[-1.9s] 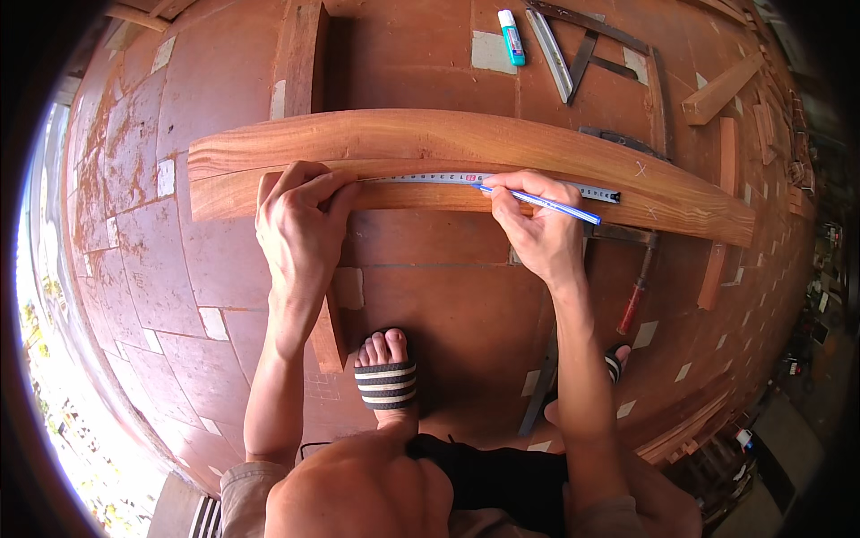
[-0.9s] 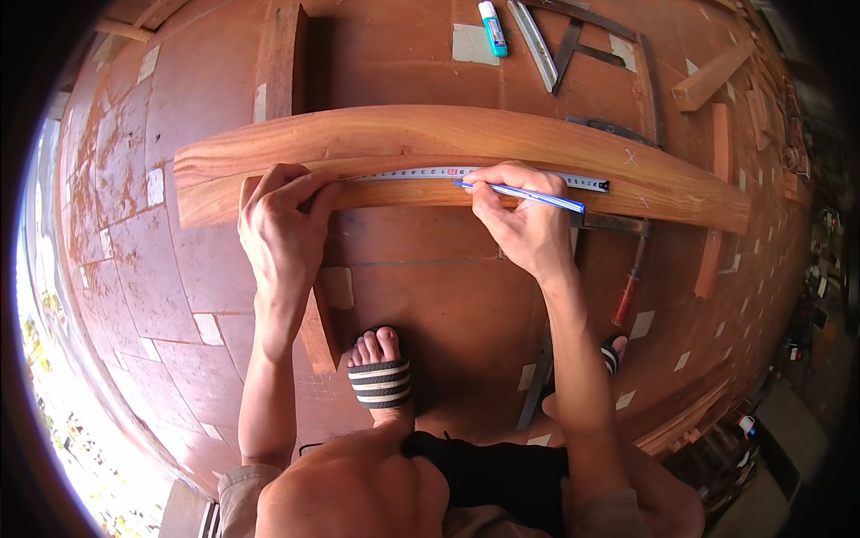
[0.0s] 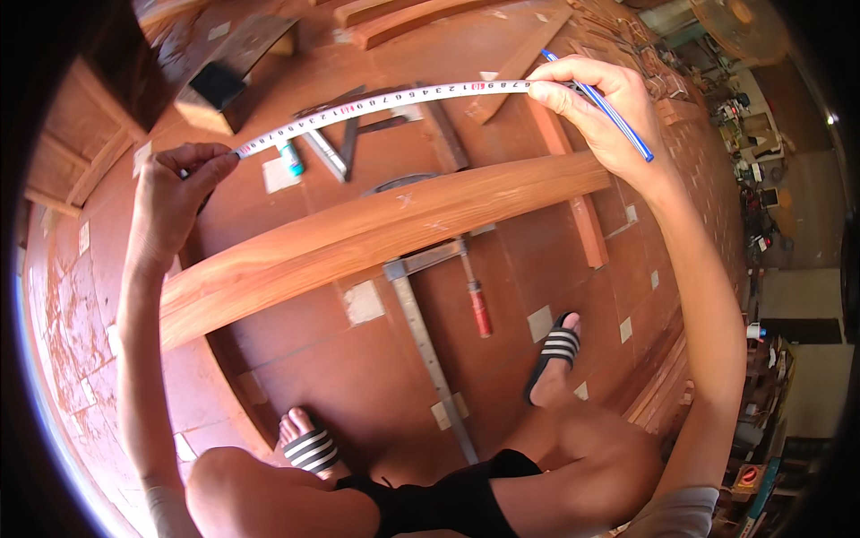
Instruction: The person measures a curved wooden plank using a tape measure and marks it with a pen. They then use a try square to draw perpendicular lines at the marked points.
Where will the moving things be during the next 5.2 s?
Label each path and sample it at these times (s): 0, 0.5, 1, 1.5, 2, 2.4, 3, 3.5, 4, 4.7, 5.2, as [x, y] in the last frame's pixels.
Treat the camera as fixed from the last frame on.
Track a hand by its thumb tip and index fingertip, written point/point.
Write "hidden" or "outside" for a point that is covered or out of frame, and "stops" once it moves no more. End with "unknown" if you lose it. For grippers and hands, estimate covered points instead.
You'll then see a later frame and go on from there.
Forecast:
red tape measure with white blade: [370, 104] [539, 140] [536, 192] [534, 192] [533, 194] [541, 194] [530, 197] [530, 199] [527, 200] [520, 203] [519, 205]
blue and white ballpoint pen: [601, 104] [645, 165] [616, 180] [611, 182] [612, 184] [617, 183] [620, 180] [620, 178] [627, 177] [575, 193] [575, 195]
left hand: [229, 156]/[227, 155] [404, 134]/[391, 130] [413, 233]/[406, 230] [393, 238]/[388, 237] [384, 244]/[378, 243] [413, 240]/[403, 236] [451, 227]/[444, 218] stops
right hand: [534, 89]/[536, 87] [623, 158]/[619, 156] [601, 177]/[599, 177] [597, 177]/[598, 176] [598, 178]/[599, 176] [602, 179]/[602, 177] [605, 180]/[606, 169] [606, 180]/[606, 169] [609, 166]/[606, 154] [553, 196]/[551, 195] [553, 198]/[551, 195]

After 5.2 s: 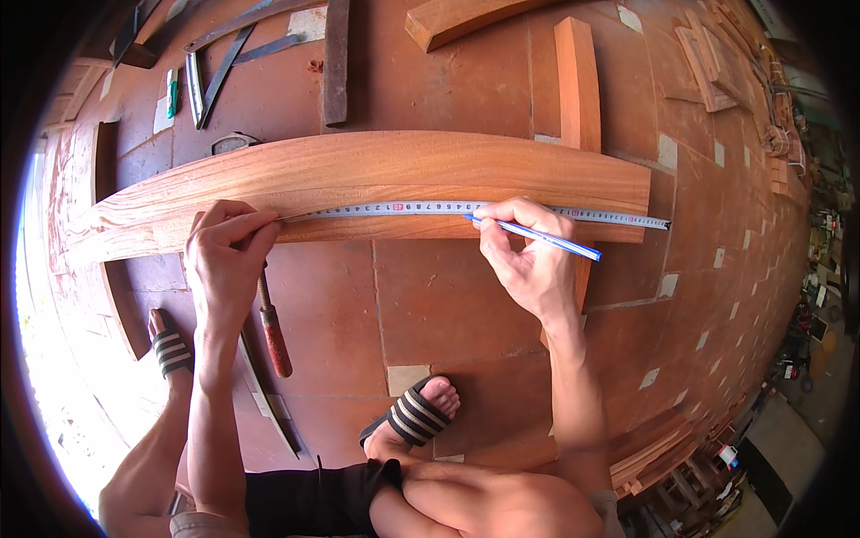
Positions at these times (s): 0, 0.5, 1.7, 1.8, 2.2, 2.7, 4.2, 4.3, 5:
red tape measure with white blade: [433, 207] [430, 208] [436, 208] [437, 209] [438, 206] [437, 205] [408, 212] stops
blue and white ballpoint pen: [535, 235] [532, 236] [545, 237] [546, 238] [547, 232] [545, 233] [494, 244] stops
right hand: [483, 222]/[483, 216] [484, 222]/[482, 215] [488, 225]/[487, 220] [492, 224]/[489, 221] [492, 221]/[488, 218] [491, 222]/[488, 219] [444, 231]/[437, 219] stops

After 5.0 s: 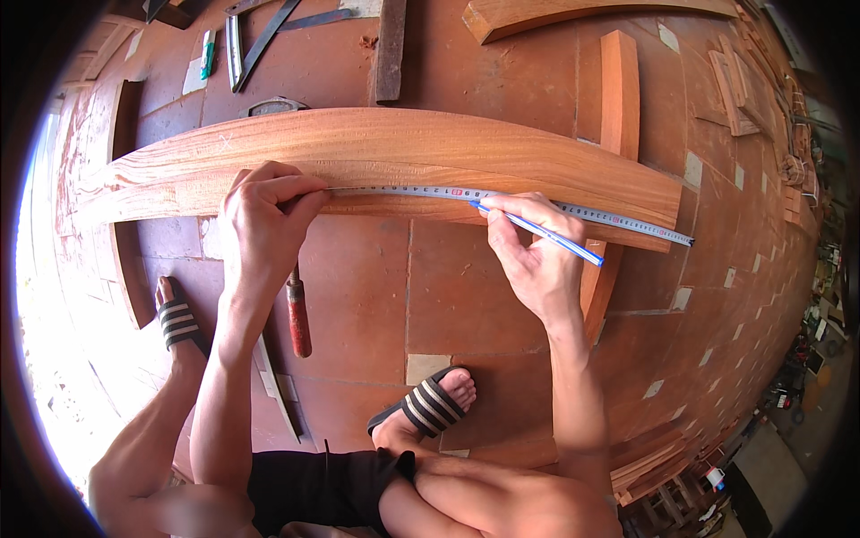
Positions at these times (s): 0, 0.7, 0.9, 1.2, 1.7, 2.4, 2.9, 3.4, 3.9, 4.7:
red tape measure with white blade: [454, 192] [454, 192] [465, 196] [422, 157] [334, 169] [337, 175] [325, 177] [364, 170] [367, 166] [333, 188]
blue and white ballpoint pen: [539, 231] [538, 230] [617, 252] [688, 251] [541, 220] [535, 225] [536, 226] [620, 271] [608, 264] [437, 238]
left hand: [316, 197]/[311, 185] [317, 197]/[313, 184] [311, 193]/[309, 181] [211, 169]/[211, 168] [176, 185]/[179, 176] [177, 193]/[178, 186] [181, 194]/[182, 185] [185, 195]/[185, 184] [187, 193]/[186, 183] [192, 204]/[190, 191]
right hand: [497, 215]/[487, 201] [495, 214]/[486, 202] [577, 209]/[575, 191] [658, 211]/[668, 200] [511, 192]/[518, 190] [510, 192]/[513, 195] [510, 197]/[515, 194] [598, 223]/[604, 202] [585, 226]/[583, 225] [383, 208]/[379, 191]

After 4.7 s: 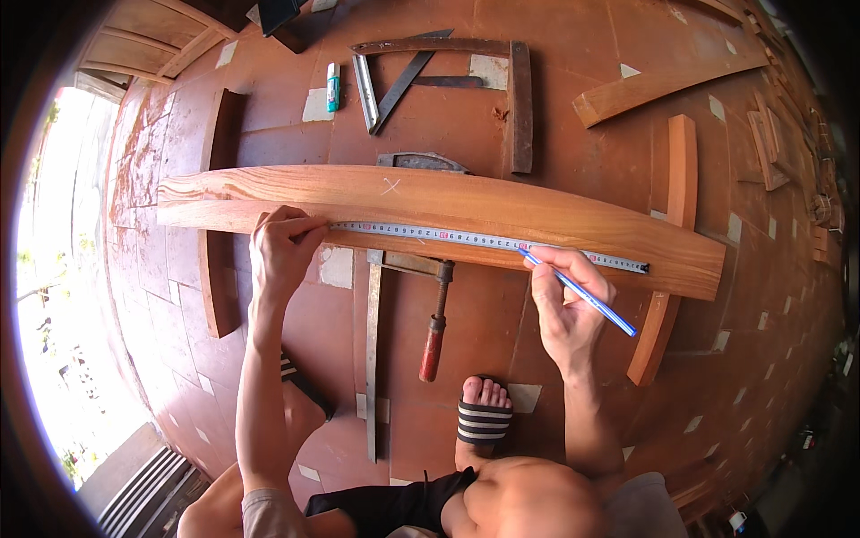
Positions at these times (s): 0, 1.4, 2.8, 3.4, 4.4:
red tape measure with white blade: [464, 238] [418, 233] hidden [416, 234] [421, 236]
blue and white ballpoint pen: [579, 291] [482, 261] [478, 264] [483, 264] [491, 262]
right hand: [541, 265]/[538, 253] [441, 246]/[443, 245] [442, 249]/[438, 239] [443, 250]/[441, 241] [447, 251]/[444, 246]

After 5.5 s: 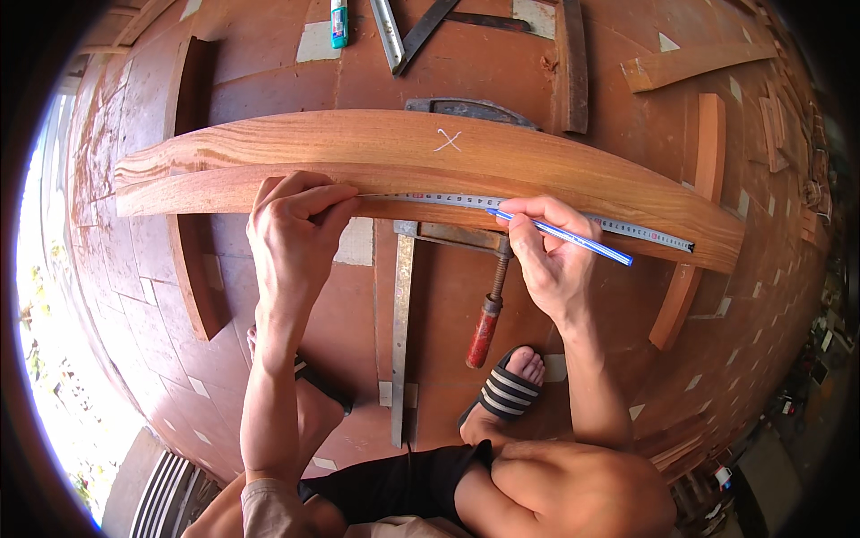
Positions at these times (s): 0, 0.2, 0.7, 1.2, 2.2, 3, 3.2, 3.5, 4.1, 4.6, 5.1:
red tape measure with white blade: [468, 200] [469, 201] [466, 201] [427, 199] [426, 198] [454, 166] [335, 58] [289, 165] [308, 181] stops
blue and white ballpoint pen: [563, 235] [562, 236] [555, 238] [506, 237] [508, 237] [739, 234] [772, 284] [643, 266] [521, 225] [505, 231] [506, 232]
left hand: [347, 203]/[343, 186] [347, 203]/[343, 186] [345, 203]/[343, 188] [349, 204]/[347, 187] [353, 204]/[351, 187] [250, 117]/[252, 113] [171, 88]/[178, 85] [176, 167]/[182, 162] [192, 186]/[193, 178] stops
right hand: [512, 218]/[505, 212] [513, 219]/[503, 214] [502, 217]/[499, 210] [455, 221]/[453, 204] [463, 217]/[455, 203] [709, 194]/[712, 151] [735, 230]/[736, 212] [596, 216]/[604, 210] [482, 194]/[493, 194] [475, 197]/[488, 191] [478, 200]/[490, 195]

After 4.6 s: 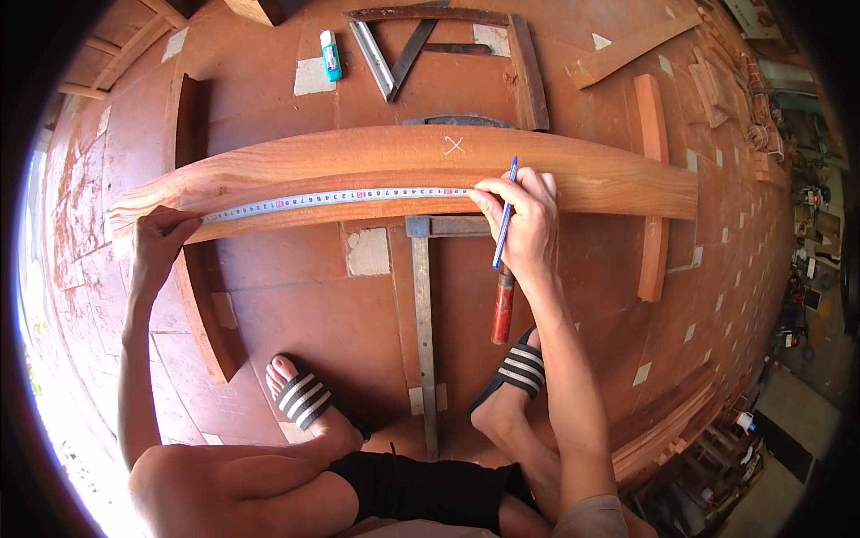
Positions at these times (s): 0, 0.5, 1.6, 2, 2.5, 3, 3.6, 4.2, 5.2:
red tape measure with white blade: [329, 198] [331, 199] [319, 214] [319, 214] [223, 317] [243, 315] [270, 312] stops
blue and white ballpoint pen: [505, 215] [506, 216] [533, 214] [531, 213] [541, 107] [544, 93] [288, 216] [471, 294] [450, 286]
dark L-shaped try square: [525, 59] [525, 59] [525, 59] [525, 59] [525, 59] [534, 52] outside [407, 121] [411, 132]
left hand: [193, 223]/[193, 219] [194, 221]/[194, 217] [205, 236]/[201, 230] [207, 234]/[203, 229] [233, 320]/[231, 311] [296, 312]/[290, 298] [332, 55]/[326, 63] [331, 135]/[336, 97] [343, 130]/[349, 112]
right hand: [475, 193]/[485, 185] [478, 194]/[487, 188] [498, 198]/[507, 193] [495, 198]/[502, 191] [533, 80]/[541, 77] [546, 93]/[560, 89] [232, 186]/[253, 151] [441, 253]/[410, 244] [433, 239]/[435, 220]

